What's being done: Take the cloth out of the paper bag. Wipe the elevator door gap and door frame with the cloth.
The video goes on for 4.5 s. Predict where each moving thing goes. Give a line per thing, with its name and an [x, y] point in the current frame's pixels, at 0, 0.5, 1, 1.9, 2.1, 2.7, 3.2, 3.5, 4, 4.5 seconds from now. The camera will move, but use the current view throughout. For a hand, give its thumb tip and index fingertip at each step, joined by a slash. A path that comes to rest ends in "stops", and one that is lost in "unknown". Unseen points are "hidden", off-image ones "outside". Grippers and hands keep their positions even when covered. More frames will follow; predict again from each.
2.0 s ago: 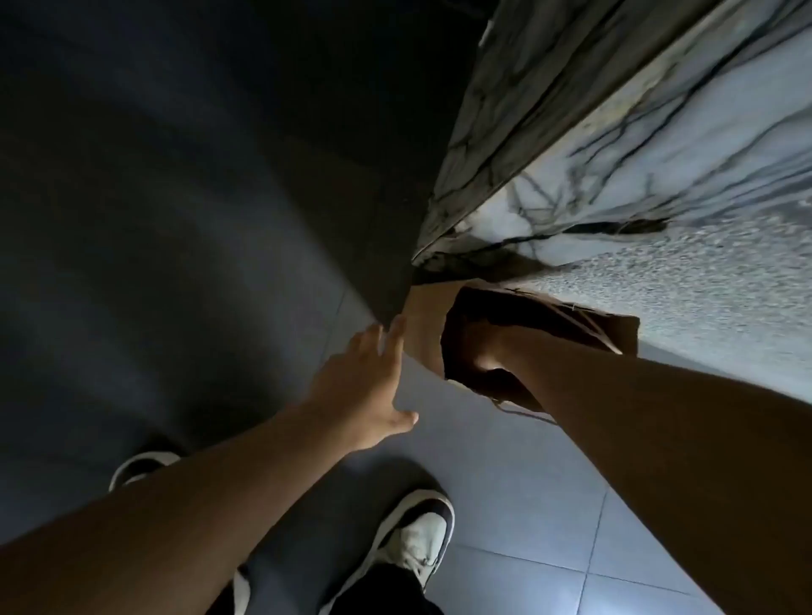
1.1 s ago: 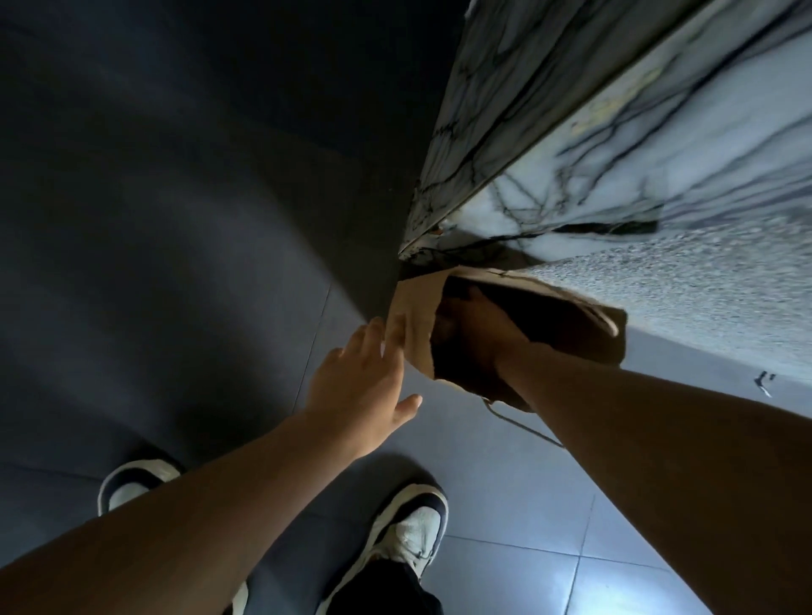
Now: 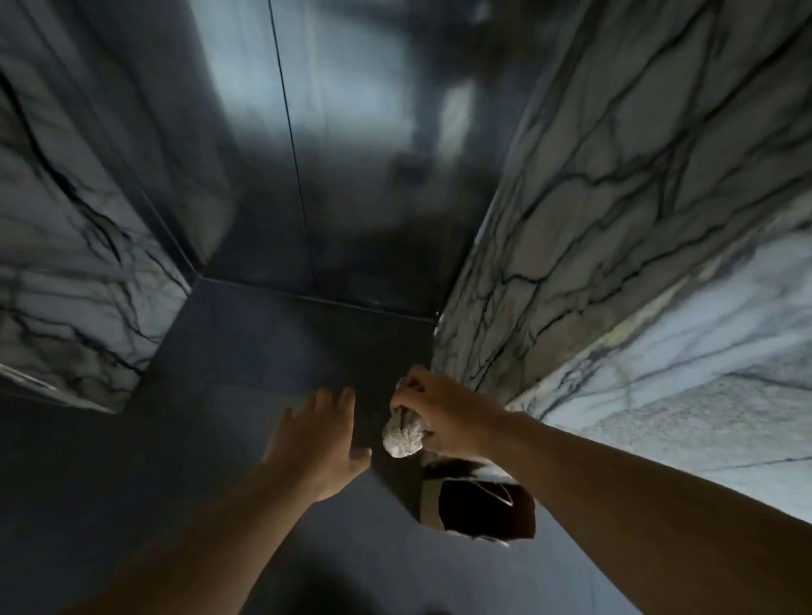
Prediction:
crumpled off-white cloth: [405, 431] [225, 167] hidden hidden hidden hidden hidden hidden hidden hidden
left hand: [376, 442]/[351, 379] [135, 183]/[82, 88] unknown
right hand: [421, 436]/[391, 404] [255, 177]/[195, 122] unknown

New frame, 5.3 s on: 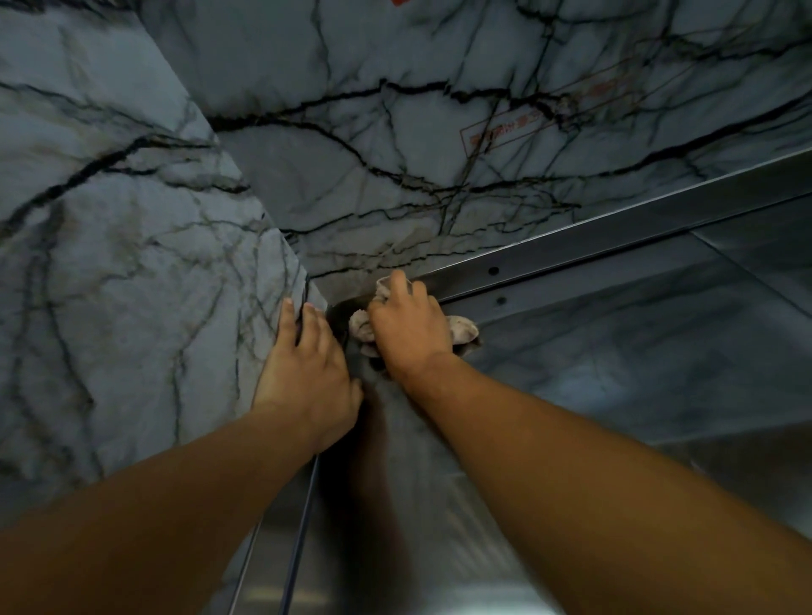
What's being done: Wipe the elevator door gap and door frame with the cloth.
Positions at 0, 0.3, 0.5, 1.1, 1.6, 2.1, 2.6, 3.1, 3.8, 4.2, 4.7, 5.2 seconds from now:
crumpled off-white cloth: [400, 322] [423, 312] [442, 307] [572, 266] [757, 210] outside outside outside outside outside outside outside
left hand: [364, 372]/[334, 316] [369, 365]/[334, 324] [398, 355]/[354, 331] [580, 325]/[519, 322] [711, 270]/[635, 286] outside/[763, 238] outside outside outside outside outside outside
right hand: [377, 319]/[381, 306] [421, 310]/[413, 290] [439, 316]/[424, 282] [572, 279]/[557, 247] [765, 223]/[741, 195] outside outside outside outside outside outside outside

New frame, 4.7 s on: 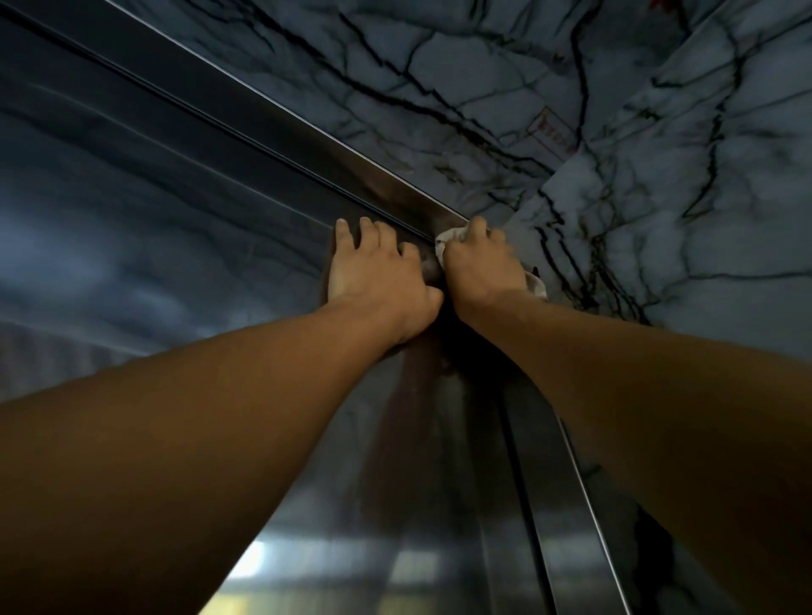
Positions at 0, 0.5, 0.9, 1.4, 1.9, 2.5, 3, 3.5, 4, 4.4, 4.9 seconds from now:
crumpled off-white cloth: [455, 246] [465, 262] [479, 301] [510, 403] [536, 470] outside outside hidden hidden hidden hidden
left hand: [433, 281]/[400, 239] [444, 317]/[409, 270] [444, 392]/[415, 327] [442, 493]/[411, 388] [459, 567]/[413, 433] outside unknown
right hand: [463, 272]/[457, 244] [465, 283]/[467, 263] [481, 337]/[472, 304] [520, 458]/[508, 422] [546, 562]/[533, 506] outside outside unknown

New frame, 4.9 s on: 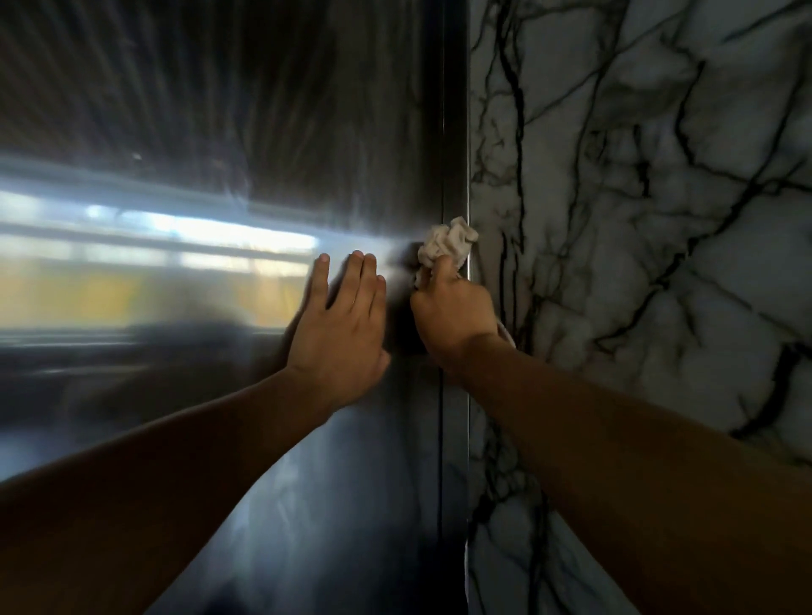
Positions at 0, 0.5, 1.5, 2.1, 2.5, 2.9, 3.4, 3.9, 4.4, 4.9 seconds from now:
crumpled off-white cloth: [447, 246] [446, 337] [451, 541] outside outside outside outside outside outside [376, 437]
left hand: [391, 340]/[378, 267] [401, 475]/[396, 394] outside/[371, 550] outside outside outside outside outside outside [282, 381]/[330, 320]
right hand: [432, 293]/[431, 283] [434, 390]/[434, 383] [435, 598]/[432, 562] outside outside outside outside outside outside [363, 415]/[384, 394]

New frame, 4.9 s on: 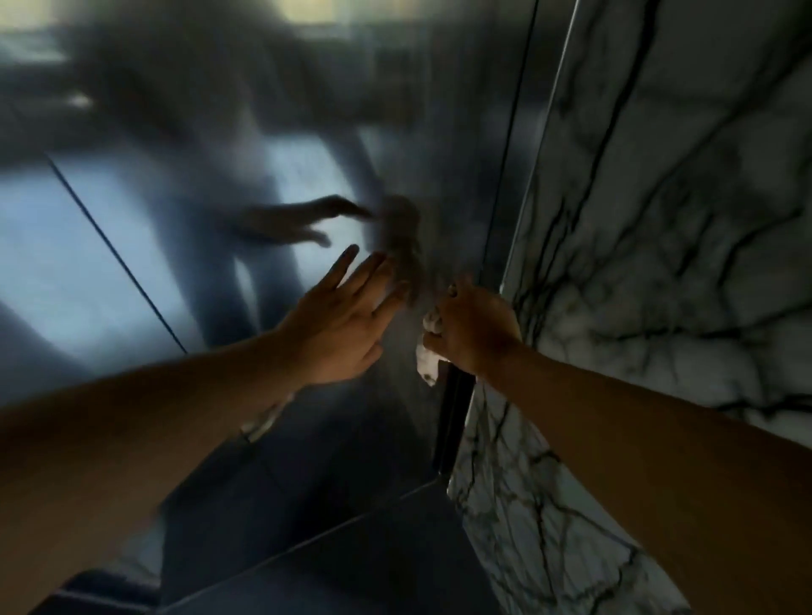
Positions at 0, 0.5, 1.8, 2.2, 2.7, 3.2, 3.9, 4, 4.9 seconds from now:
crumpled off-white cloth: [430, 349] outside hidden hidden hidden hidden hidden hidden hidden
left hand: [375, 338]/[398, 278] outside unknown
right hand: [422, 337]/[435, 313] outside unknown

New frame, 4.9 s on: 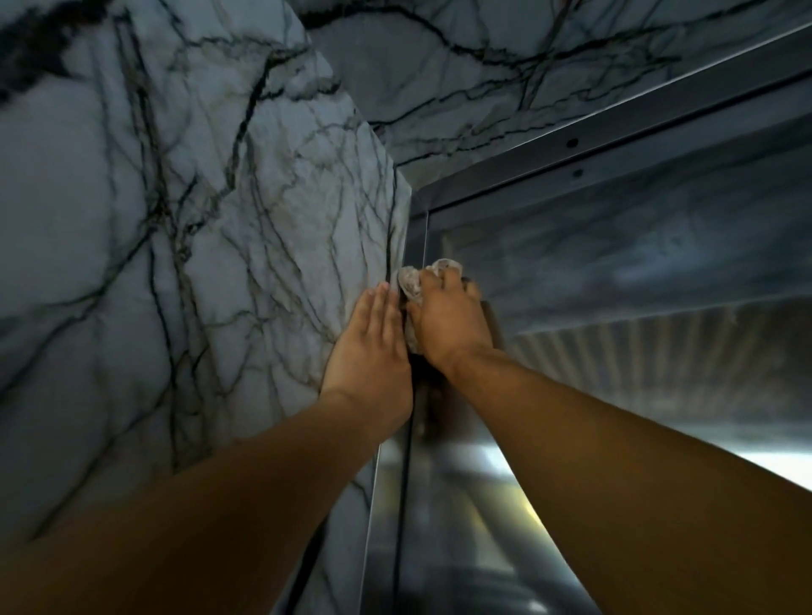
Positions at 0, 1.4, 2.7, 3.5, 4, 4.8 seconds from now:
crumpled off-white cloth: [422, 283] [417, 502] outside outside outside hidden
left hand: [420, 357]/[408, 291] [363, 598]/[352, 466] outside outside unknown
right hand: [414, 299]/[422, 274] [410, 539]/[409, 493] outside outside outside unknown

